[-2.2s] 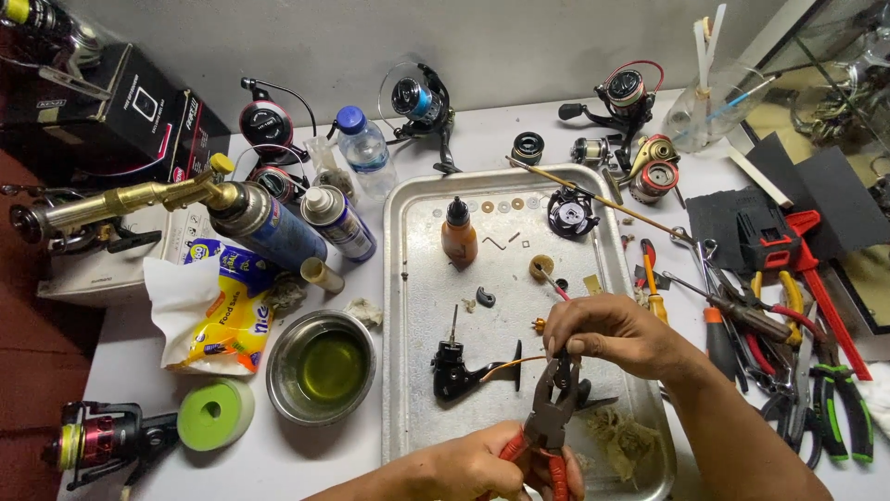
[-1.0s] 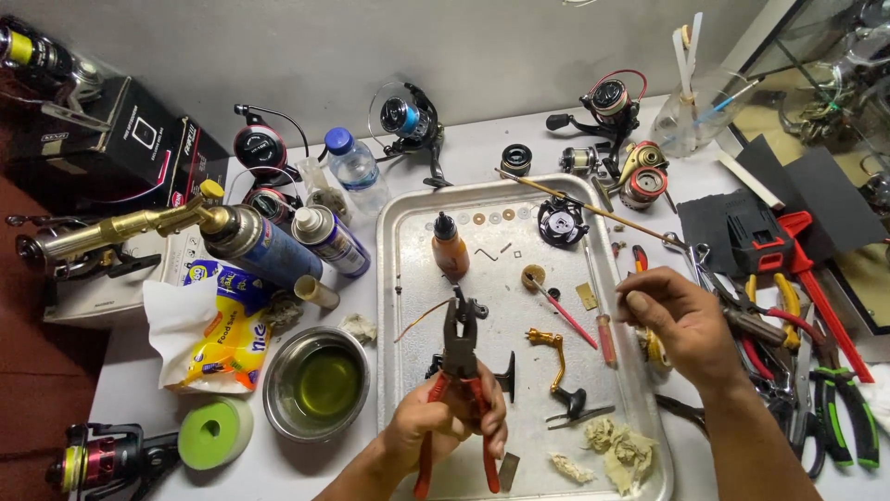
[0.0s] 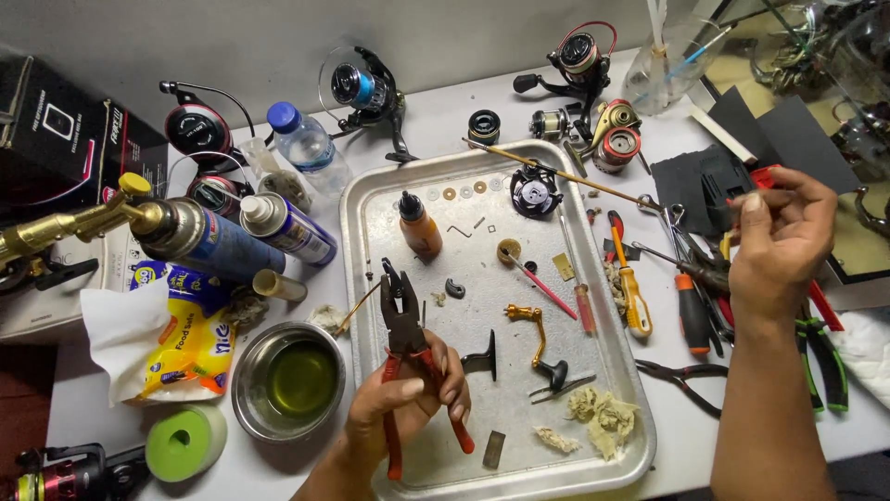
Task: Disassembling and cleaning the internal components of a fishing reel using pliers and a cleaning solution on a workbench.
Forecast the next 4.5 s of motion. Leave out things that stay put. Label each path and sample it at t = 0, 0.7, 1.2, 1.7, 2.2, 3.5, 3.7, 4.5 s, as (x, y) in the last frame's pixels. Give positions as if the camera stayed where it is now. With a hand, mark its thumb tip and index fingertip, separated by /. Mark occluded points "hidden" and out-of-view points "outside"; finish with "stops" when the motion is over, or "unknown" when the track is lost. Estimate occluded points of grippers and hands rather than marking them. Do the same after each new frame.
red-handled pliers: (407, 347) (405, 354) (413, 366) (414, 370) (432, 386) (379, 369) (387, 366) (430, 375)
gold bail wire with black arm: (363, 299) (355, 308) (359, 307) (373, 319) (379, 315) (298, 355) (293, 357) (339, 324)
dark brown-handled screwdriver: (706, 276) (706, 276) (708, 270) (704, 282) (556, 377) (460, 412) (466, 409) (508, 390)
left hand: (420, 385)/(437, 370) (416, 417)/(434, 378) (423, 423)/(443, 386) (419, 433)/(448, 403) (452, 434)/(485, 373) (294, 374)/(390, 335) (308, 370)/(397, 326) (399, 371)/(458, 348)
right hand: (757, 198)/(776, 177) (733, 281)/(740, 246) (725, 284)/(729, 254) (715, 294)/(712, 265) (559, 395)/(534, 344) (439, 446)/(473, 406) (440, 452)/(481, 401) (505, 391)/(473, 369)

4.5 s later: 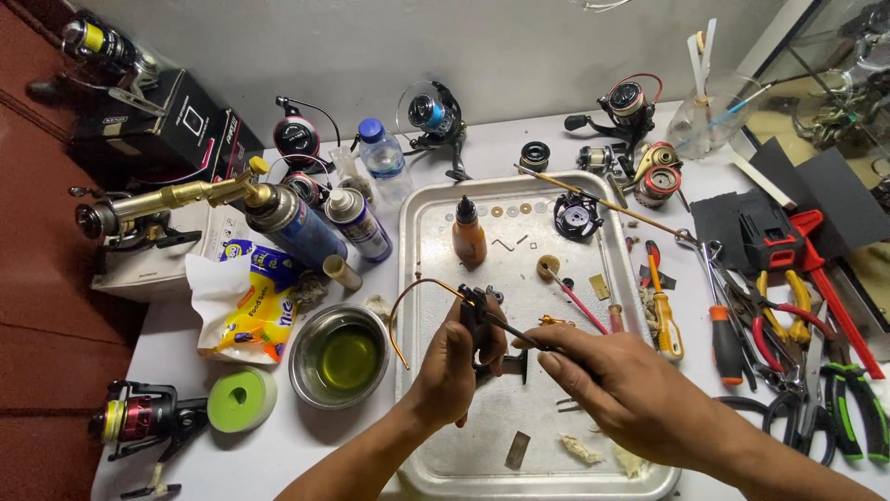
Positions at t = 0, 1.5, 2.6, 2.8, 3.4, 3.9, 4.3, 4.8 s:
red-handled pliers: (478, 342) (508, 346) (511, 346) (511, 346) (510, 347) (507, 354) (505, 367) (494, 361)
gold bail wire with black arm: (407, 288) (433, 297) (432, 297) (431, 296) (431, 297) (431, 301) (433, 295) (417, 296)
dark brown-handled screwdriver: (549, 351) (565, 360) (567, 362) (569, 361) (565, 357) (562, 363) (561, 359) (550, 358)
left hand: (455, 329)/(503, 327) (502, 347)/(519, 346) (507, 352)/(520, 348) (508, 349)/(519, 347) (505, 349)/(519, 352) (501, 351)/(520, 360) (486, 342)/(524, 364) (479, 343)/(515, 349)
right hand: (545, 361)/(515, 346) (574, 384)/(549, 358) (575, 385)/(549, 368) (577, 380)/(549, 373) (573, 381)/(552, 353) (612, 390)/(563, 336) (573, 390)/(552, 360) (555, 387)/(545, 369)

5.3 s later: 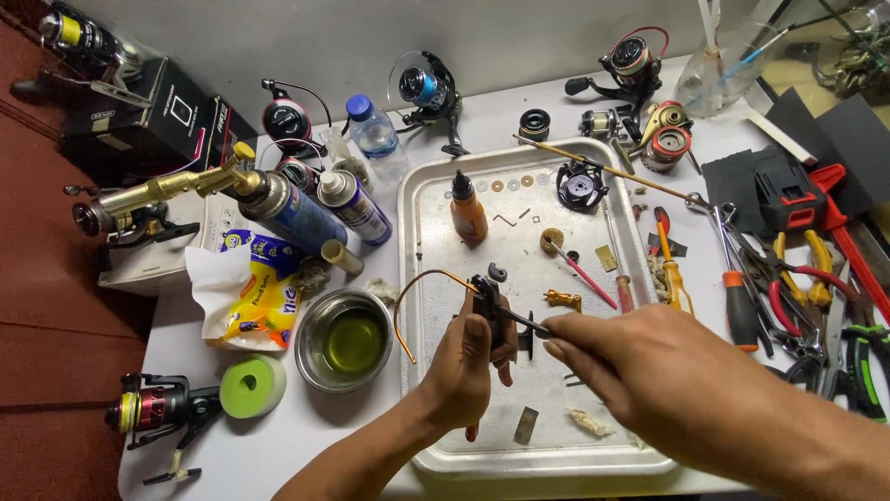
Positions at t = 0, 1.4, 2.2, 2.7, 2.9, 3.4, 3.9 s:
red-handled pliers: (491, 340) (489, 350) (483, 353) (472, 340) (464, 336) (465, 338) (467, 343)
gold bail wire with black arm: (414, 280) (417, 283) (444, 301) (438, 295) (427, 298) (426, 287) (428, 297)
dark brown-handled screwdriver: (547, 333) (538, 329) (751, 240) (746, 255) (761, 266) (745, 268) (745, 268)
left hand: (480, 323)/(516, 324) (465, 315)/(510, 342) (457, 294)/(503, 342) (447, 285)/(489, 329) (439, 284)/(482, 325) (438, 287)/(480, 328) (444, 291)/(482, 336)
right hand: (551, 354)/(550, 355) (545, 349)/(561, 353) (737, 247)/(748, 223) (728, 263)/(756, 245) (761, 263)/(785, 256) (723, 301)/(763, 303) (731, 320)/(770, 328)

